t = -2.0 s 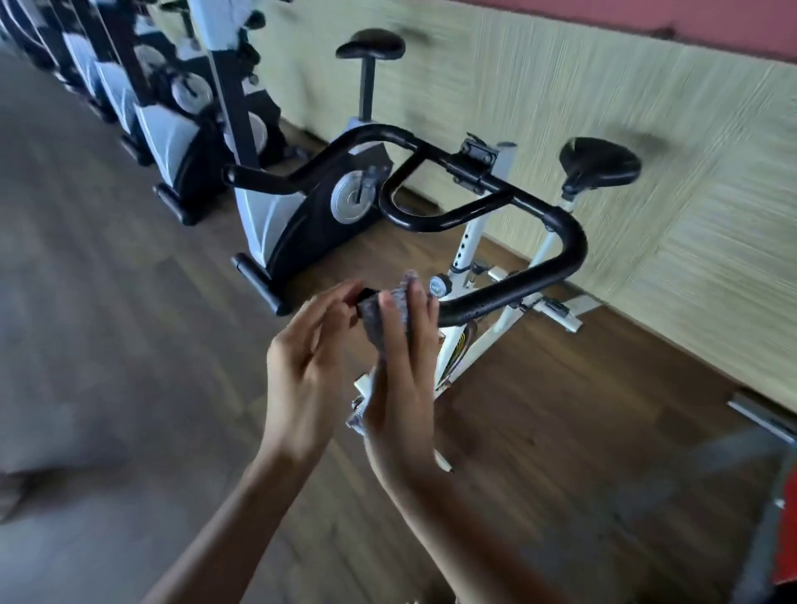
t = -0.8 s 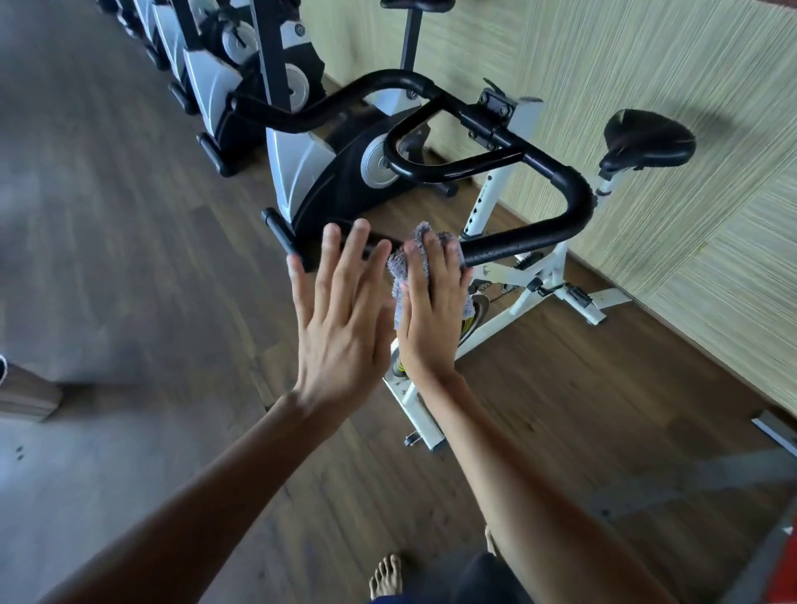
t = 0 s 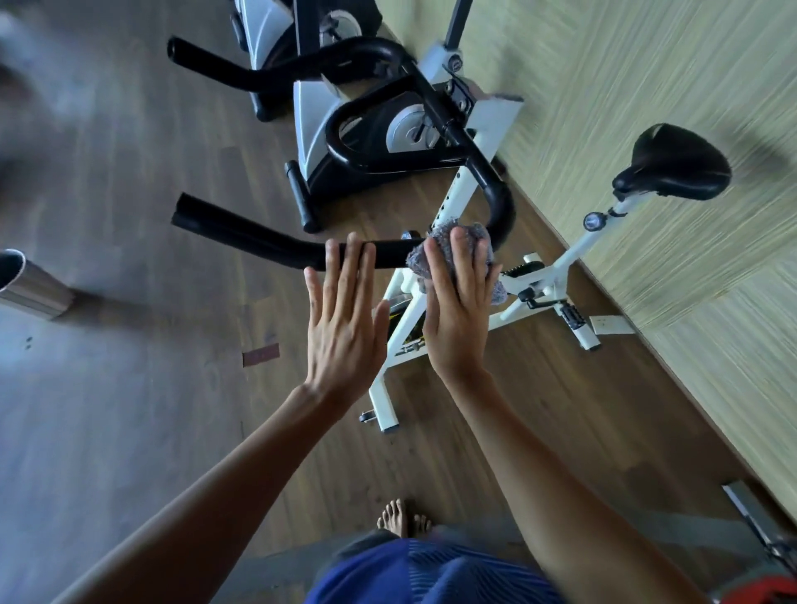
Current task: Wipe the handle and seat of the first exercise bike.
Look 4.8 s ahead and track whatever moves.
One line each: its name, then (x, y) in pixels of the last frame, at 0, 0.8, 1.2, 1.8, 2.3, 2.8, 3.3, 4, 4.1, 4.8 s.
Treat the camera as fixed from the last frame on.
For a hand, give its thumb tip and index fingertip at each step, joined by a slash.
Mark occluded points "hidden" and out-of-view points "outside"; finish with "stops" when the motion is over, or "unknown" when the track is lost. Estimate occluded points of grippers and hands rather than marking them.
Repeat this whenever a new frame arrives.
small grey cleaning cloth: (453, 257) (507, 211) (477, 158) (476, 158) (483, 152) (497, 201) (507, 225) (451, 238) (429, 243) (258, 243)
left hand: (380, 294)/(356, 242) (479, 262)/(447, 230) (484, 254)/(449, 232) (485, 254)/(447, 229) (477, 255)/(443, 230) (469, 260)/(434, 235) (291, 273)/(243, 276) (224, 248)/(187, 209) (218, 251)/(186, 208) (195, 270)/(158, 208)
right hand: (431, 275)/(435, 239) (510, 228)/(496, 194) (493, 159)/(465, 145) (485, 161)/(457, 156) (493, 144)/(464, 139) (507, 206)/(472, 201) (507, 227)/(470, 212) (440, 269)/(395, 241) (415, 270)/(370, 243) (256, 287)/(198, 191)

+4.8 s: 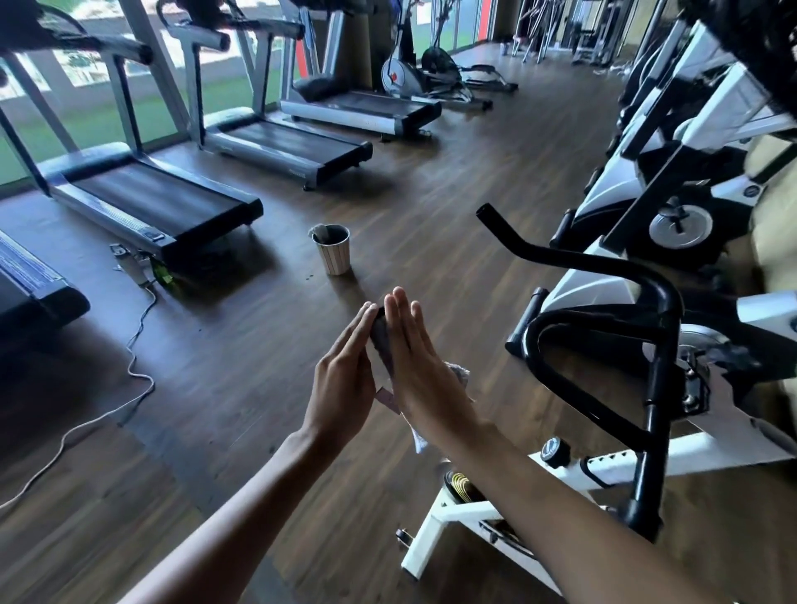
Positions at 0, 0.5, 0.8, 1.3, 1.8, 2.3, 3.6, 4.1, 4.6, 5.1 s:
small grey cleaning cloth: (401, 364) (393, 355) (408, 369) (446, 335) (515, 352) (554, 427) (641, 502) (637, 497) (561, 523) (503, 474)
left hand: (353, 349)/(368, 305) (350, 355)/(369, 299) (332, 357)/(355, 311) (377, 281)/(396, 262) (515, 296)/(542, 292) (555, 376)/(598, 378) (619, 528)/(679, 556) (628, 502)/(676, 549) (558, 492)/(598, 567) (495, 442)/(510, 504)
right hand: (375, 387)/(396, 310) (378, 373)/(397, 307) (412, 385)/(408, 319) (445, 317)/(460, 273) (531, 334)/(582, 315) (588, 418)/(619, 432) (540, 519)/(593, 568) (535, 511)/(581, 560) (486, 495)/(522, 529) (446, 456)/(485, 437)

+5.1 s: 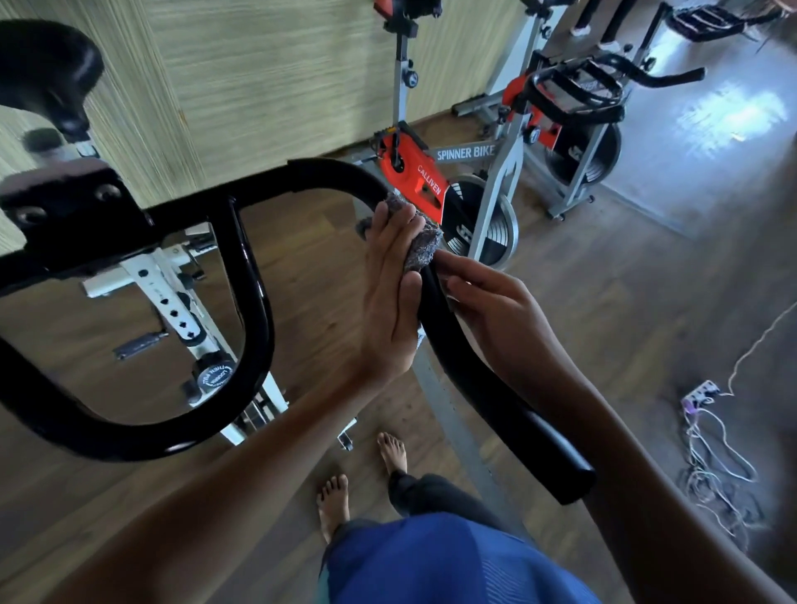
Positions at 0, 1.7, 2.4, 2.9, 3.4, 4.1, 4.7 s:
small grey cleaning cloth: (413, 239) (497, 391) (426, 256) (380, 232) (368, 227) (536, 297) (595, 480)
left hand: (411, 258)/(413, 227) (497, 396)/(524, 361) (436, 220)/(439, 217) (330, 168)/(337, 151) (298, 212)/(293, 187) (408, 337)/(413, 312) (540, 447)/(556, 429)
right hand: (450, 290)/(426, 262) (425, 249)/(413, 232) (460, 209)/(451, 200) (381, 214)/(397, 176) (365, 225)/(378, 165) (540, 282)/(543, 215) (607, 476)/(641, 413)

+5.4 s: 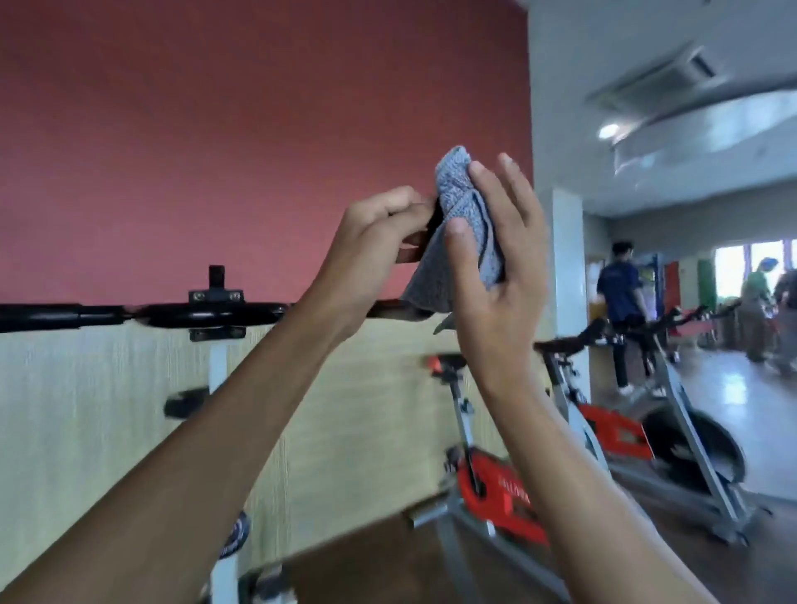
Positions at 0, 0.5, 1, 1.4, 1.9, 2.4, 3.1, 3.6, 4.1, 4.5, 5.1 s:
small grey cleaning cloth: (453, 239) (450, 230) (430, 302) (407, 322) (383, 320) (351, 314) (309, 332) (329, 299) (315, 307) (305, 365) (364, 470)
left hand: (431, 213)/(441, 236) (408, 223)/(444, 216) (386, 278)/(418, 287) (305, 365)/(317, 359) (271, 337)/(258, 301) (250, 338)/(257, 299) (237, 337)/(248, 301) (240, 338)/(248, 301) (237, 360)/(249, 309) (238, 385)/(234, 357) (140, 485)/(159, 465)
right hand: (463, 223)/(480, 175) (444, 230)/(467, 185) (408, 302)/(421, 281) (383, 315)/(395, 317) (366, 311)/(387, 315) (336, 312)/(371, 306) (302, 339)/(318, 312) (318, 313)/(316, 286) (316, 324)/(305, 294) (306, 359)/(306, 320) (357, 433)/(341, 391)

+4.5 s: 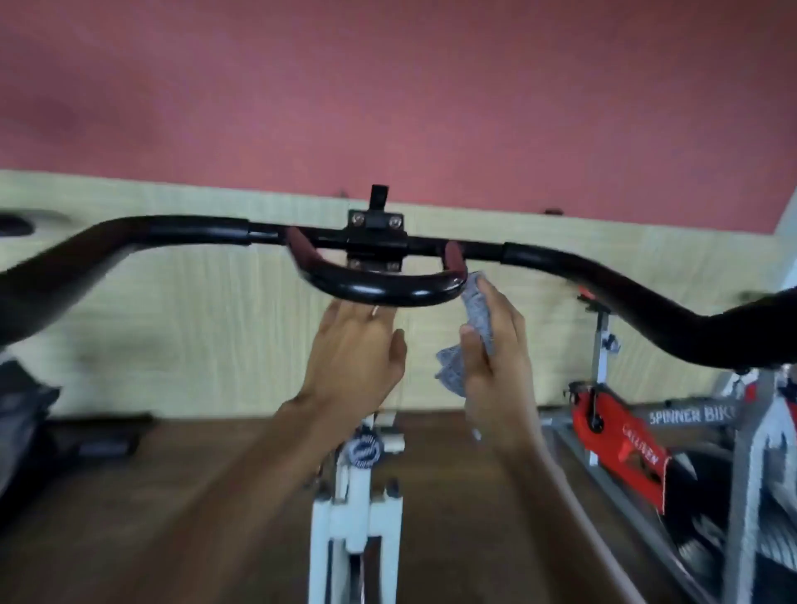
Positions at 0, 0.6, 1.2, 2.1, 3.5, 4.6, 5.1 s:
small grey cleaning cloth: (467, 339) outside hidden outside (443, 269) (367, 291) (369, 288)
left hand: (389, 339)/(388, 302) outside/(313, 573) outside outside (421, 259)/(417, 260) (360, 304)/(354, 295) unknown
right hand: (469, 331)/(478, 280) outside/(558, 524) outside outside (437, 263)/(424, 254) (371, 297)/(359, 292) unknown

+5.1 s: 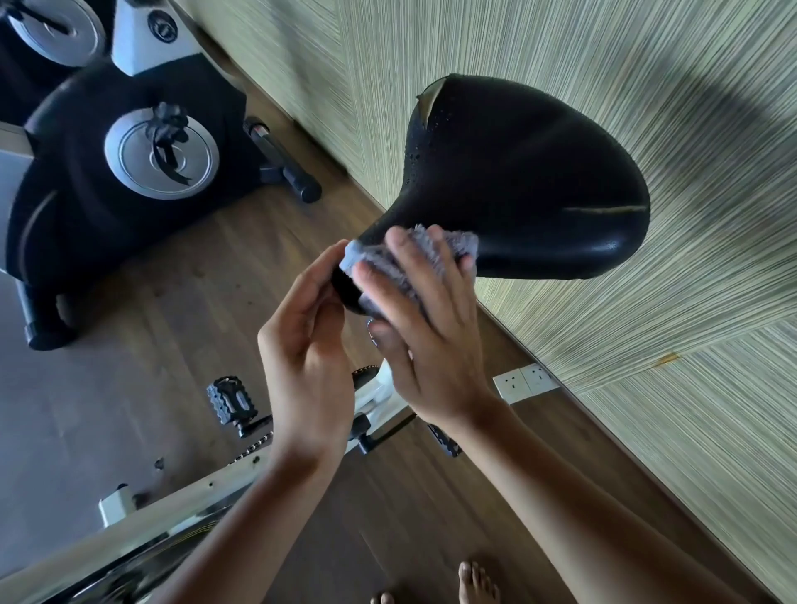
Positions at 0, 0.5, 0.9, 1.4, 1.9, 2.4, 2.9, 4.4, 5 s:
small grey cleaning cloth: (440, 251) (473, 239) (556, 236) (621, 227) (643, 218) (645, 192) (611, 145) (584, 116) (553, 130)

